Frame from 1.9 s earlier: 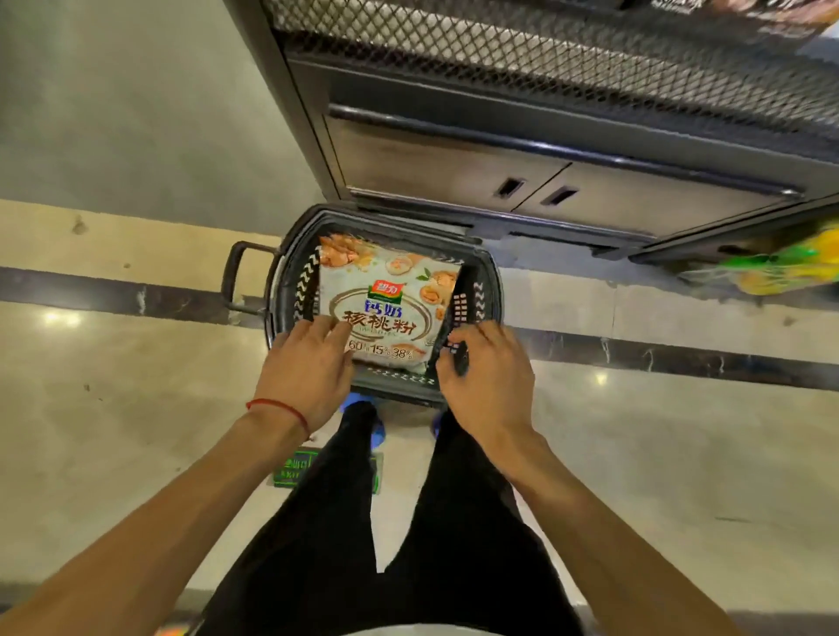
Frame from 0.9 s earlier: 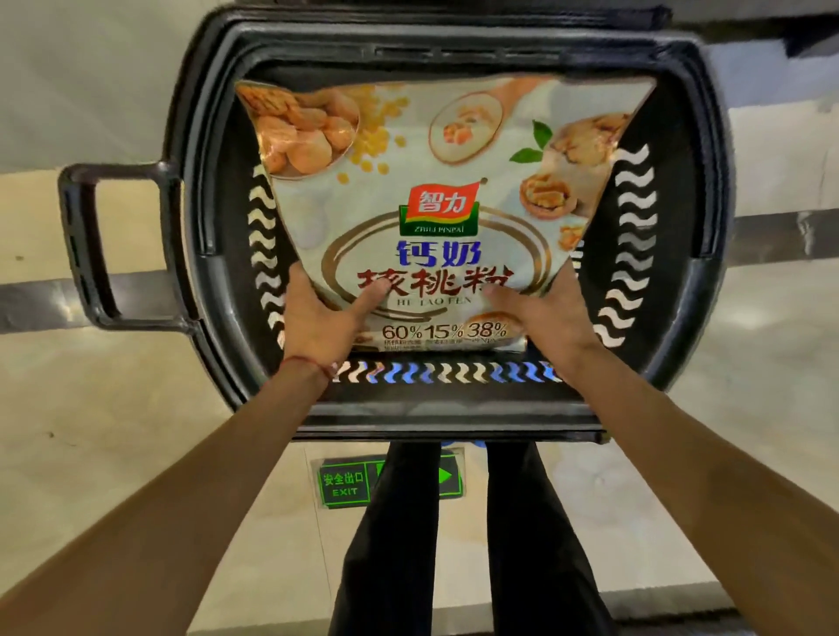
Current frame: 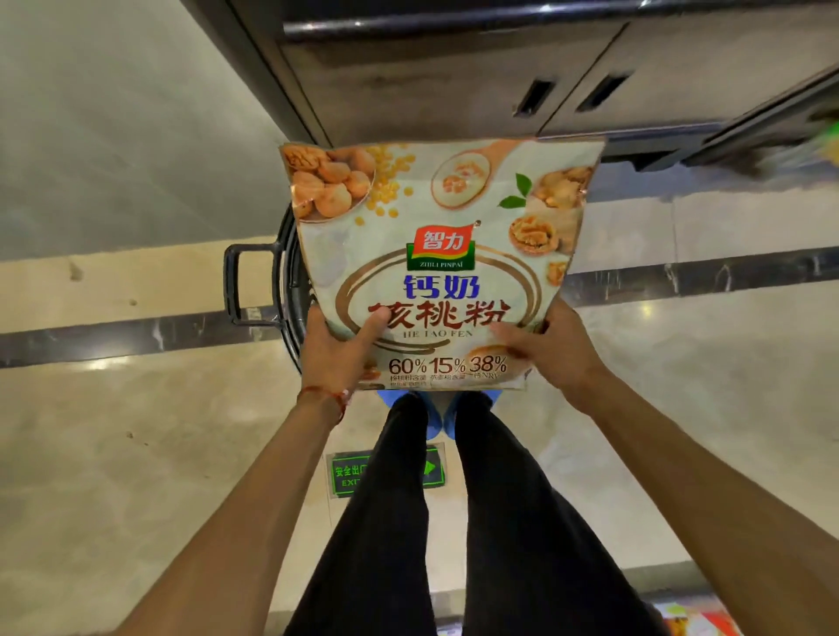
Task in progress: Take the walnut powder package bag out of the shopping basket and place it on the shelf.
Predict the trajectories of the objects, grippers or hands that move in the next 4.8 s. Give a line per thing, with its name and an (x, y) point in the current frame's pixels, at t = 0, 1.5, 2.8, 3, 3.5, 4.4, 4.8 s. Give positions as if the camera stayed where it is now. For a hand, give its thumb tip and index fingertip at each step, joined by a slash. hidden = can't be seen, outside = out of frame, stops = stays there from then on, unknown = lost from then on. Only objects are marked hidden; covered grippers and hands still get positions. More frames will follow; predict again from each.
white walnut powder bag: (439, 269) outside hidden hidden hidden hidden hidden
right hand: (493, 330)/(501, 298) outside unknown

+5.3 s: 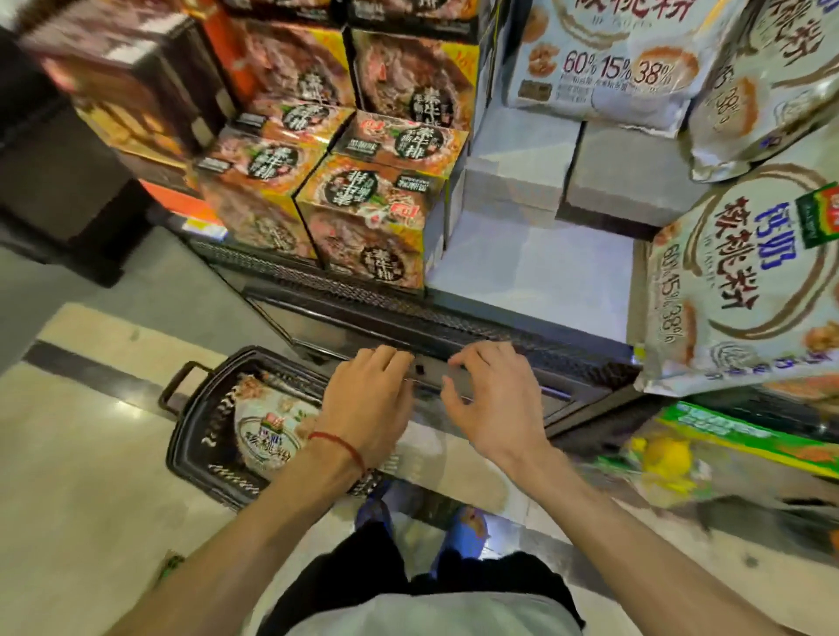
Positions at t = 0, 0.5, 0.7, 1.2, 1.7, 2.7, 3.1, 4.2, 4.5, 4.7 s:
white walnut powder bag: (275, 430) (275, 430) (275, 430) (275, 430) (275, 430) (276, 428) (272, 432) (196, 448) (226, 498) (270, 534)
left hand: (406, 383)/(407, 366) (192, 482)/(199, 456) (111, 514)/(120, 486) (107, 462)/(116, 445) (138, 414)/(151, 405) (254, 432)/(243, 415) (250, 432)/(242, 416) (146, 437)/(163, 413) (171, 486)/(185, 454) (200, 543)/(220, 478)
right hand: (450, 380)/(457, 367) (251, 485)/(264, 472) (178, 521)/(196, 508) (178, 455)/(189, 444) (201, 434)/(216, 426) (281, 446)/(311, 447) (282, 452)/(302, 449) (210, 514)/(243, 498) (254, 569)/(282, 546) (306, 613)/(336, 589)

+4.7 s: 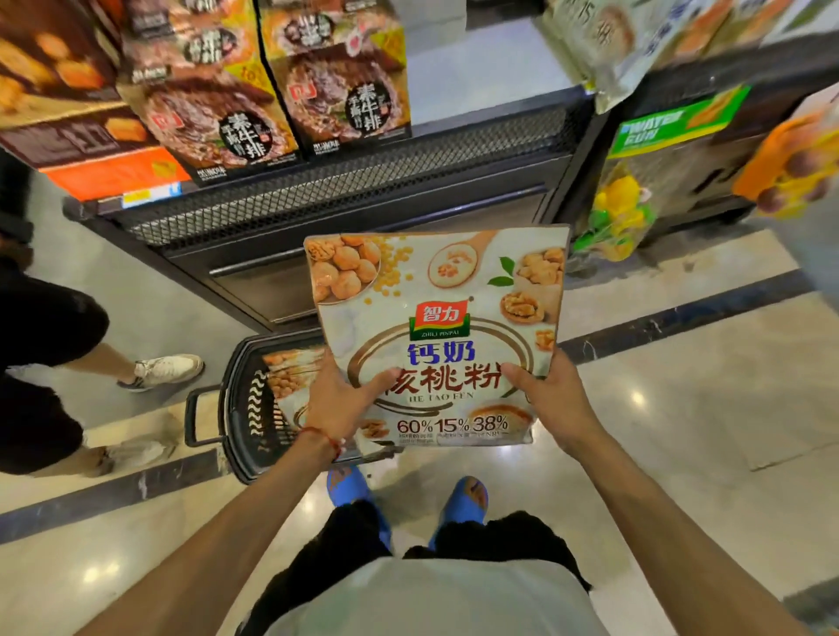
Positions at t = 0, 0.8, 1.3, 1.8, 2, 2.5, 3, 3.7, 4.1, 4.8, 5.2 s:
white walnut powder bag: (439, 341) (537, 8) outside outside outside outside outside stops
left hand: (399, 367)/(365, 335) (480, 37)/(425, 11) outside outside outside outside outside (467, 106)/(450, 99) (421, 285)/(396, 284) (295, 454)/(280, 444) (265, 408)/(254, 404)
right hand: (506, 369)/(512, 345) (596, 78)/(628, 32) outside outside outside outside outside (491, 79)/(487, 71) (448, 246)/(442, 236) (353, 398)/(356, 388) (317, 373)/(322, 363)

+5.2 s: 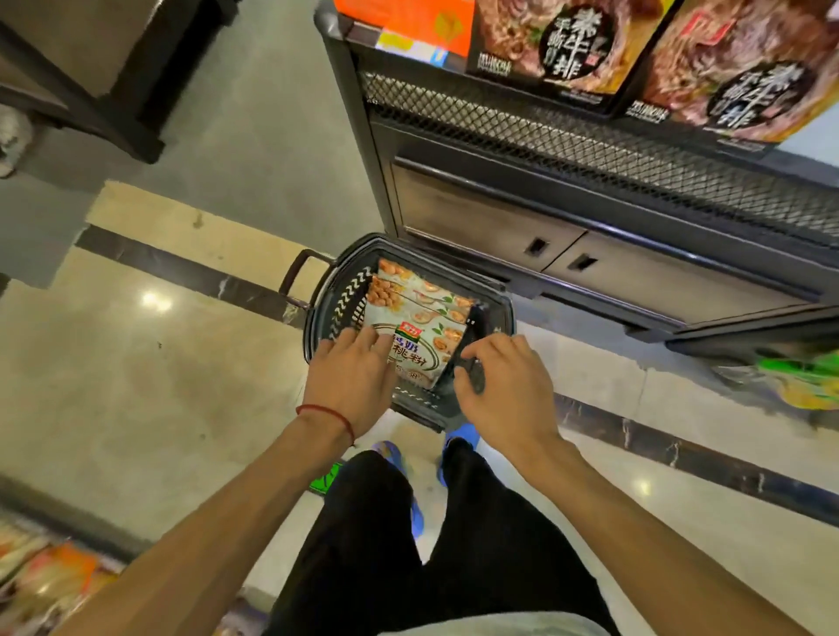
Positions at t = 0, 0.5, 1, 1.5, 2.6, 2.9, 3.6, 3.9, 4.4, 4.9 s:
white walnut powder bag: (408, 341) (408, 341) (408, 341) (409, 336) (397, 312) (433, 344) (795, 397) outside outside outside
left hand: (391, 365)/(382, 350) (351, 350)/(349, 341) (361, 356)/(358, 346) (383, 345)/(371, 328) (343, 310)/(343, 298) (361, 329)/(361, 295) (686, 420)/(662, 317) outside outside outside
right hand: (461, 369)/(469, 356) (418, 367)/(426, 362) (416, 375)/(430, 370) (418, 364)/(440, 359) (414, 380)/(428, 367) (453, 418)/(473, 395) outside outside outside outside

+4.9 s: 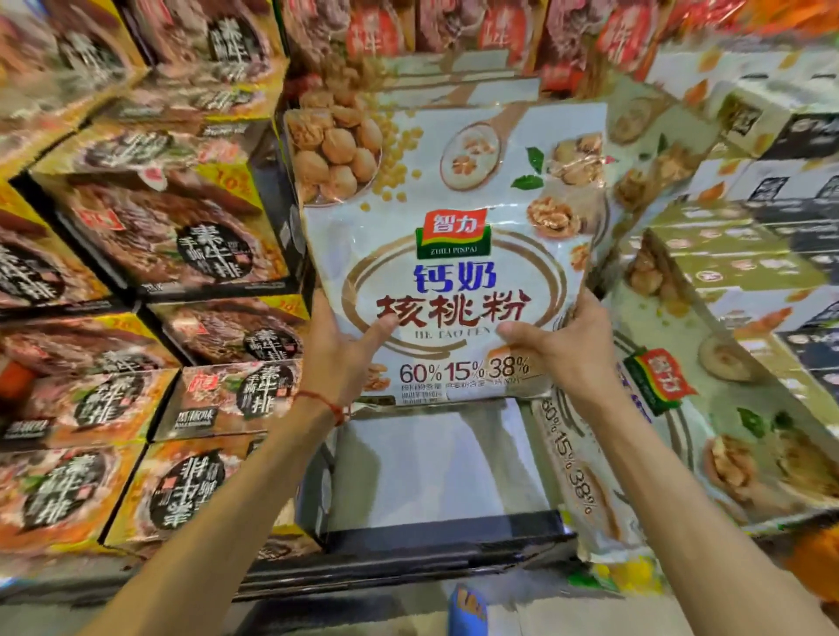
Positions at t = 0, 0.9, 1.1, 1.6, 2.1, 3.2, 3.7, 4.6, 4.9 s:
white walnut powder bag: (452, 262) (431, 238) (431, 236) (433, 244) stops
left hand: (393, 319)/(349, 279) (382, 283)/(332, 261) (395, 310)/(333, 273) (415, 386)/(409, 353) (389, 577)/(382, 533) outside outside outside outside
right hand: (501, 329)/(532, 293) (476, 293)/(512, 261) (489, 311)/(539, 277) (476, 389)/(489, 374) (446, 571)/(451, 538) outside outside outside outside

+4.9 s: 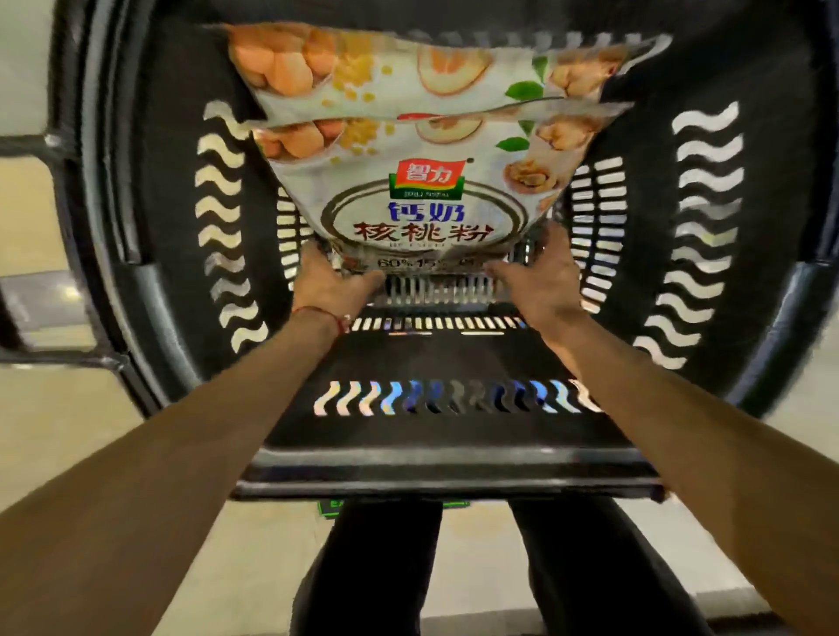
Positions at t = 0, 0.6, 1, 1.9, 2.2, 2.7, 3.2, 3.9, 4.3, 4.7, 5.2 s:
white walnut powder bag: (426, 197) (449, 207) (545, 190) hidden hidden hidden hidden hidden hidden hidden hidden
left hand: (381, 272)/(328, 242) (379, 250)/(334, 222) (401, 284)/(327, 232) unknown
right hand: (480, 260)/(528, 222) (494, 264)/(513, 237) (641, 309)/(688, 255) unknown

